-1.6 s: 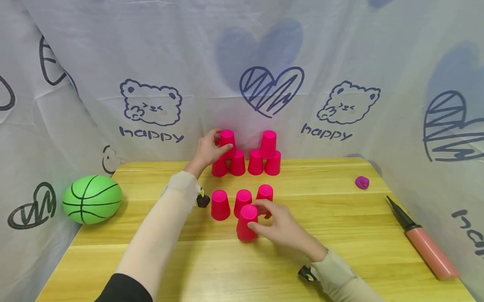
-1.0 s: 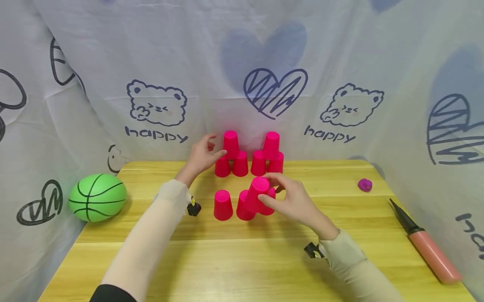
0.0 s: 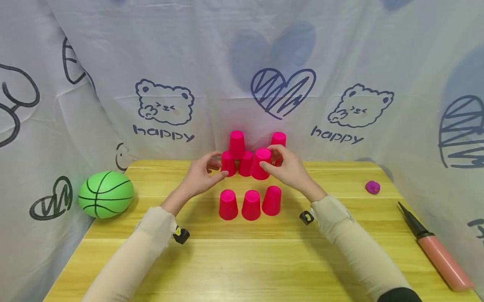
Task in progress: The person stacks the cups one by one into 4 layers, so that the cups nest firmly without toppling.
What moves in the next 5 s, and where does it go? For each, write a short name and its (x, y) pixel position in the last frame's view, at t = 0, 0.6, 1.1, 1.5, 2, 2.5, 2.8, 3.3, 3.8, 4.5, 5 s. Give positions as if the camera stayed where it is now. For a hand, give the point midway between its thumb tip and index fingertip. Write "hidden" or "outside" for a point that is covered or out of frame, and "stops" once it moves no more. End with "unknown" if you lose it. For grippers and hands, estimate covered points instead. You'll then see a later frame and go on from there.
pink plastic cup: (262, 164) (260, 155) (258, 153) (258, 150) (258, 147) stops
pink plastic cup: (228, 205) (228, 205) (228, 205) (228, 205) (228, 205) (228, 205) (228, 205) (229, 204) (228, 202) (228, 171) (228, 144)
left hand: (225, 163) (226, 178) (229, 186) (229, 191) (229, 194) (229, 195) (229, 195) (230, 196) (229, 195) (229, 166) (230, 140)
right hand: (260, 157) (259, 150) (257, 147) (256, 145) (257, 141) (256, 138) (257, 138) (260, 138) (261, 149) (263, 177) (267, 189)

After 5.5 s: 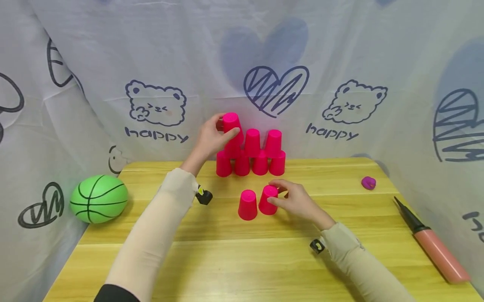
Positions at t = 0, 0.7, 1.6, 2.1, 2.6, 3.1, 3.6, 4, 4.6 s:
pink plastic cup: (232, 128) (238, 120) (242, 119) stops
pink plastic cup: (268, 200) (268, 200) (268, 200) (268, 200) (268, 199) (270, 196) (273, 174) (275, 150) (270, 129)
left hand: (232, 125) (236, 118) (241, 117) unknown
right hand: (266, 189) (266, 189) (266, 190) (266, 190) (266, 191) (267, 187) (270, 167) (269, 144) (266, 125)

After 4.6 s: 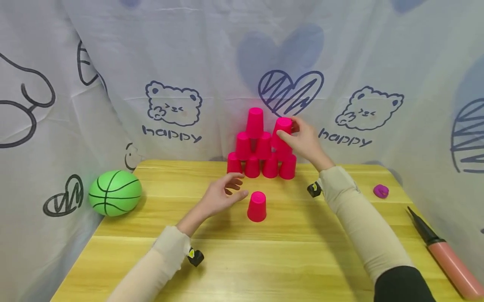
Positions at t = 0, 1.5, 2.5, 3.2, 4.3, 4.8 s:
pink plastic cup: (282, 133) (278, 124) stops
pink plastic cup: (257, 206) (257, 206) (258, 206) (251, 193) (247, 142) (259, 113)
left hand: (244, 183) (256, 198) (256, 198) (250, 185) (245, 137) (257, 111)
right hand: (279, 128) (275, 118) (280, 119) (293, 152) (290, 155) (290, 156)

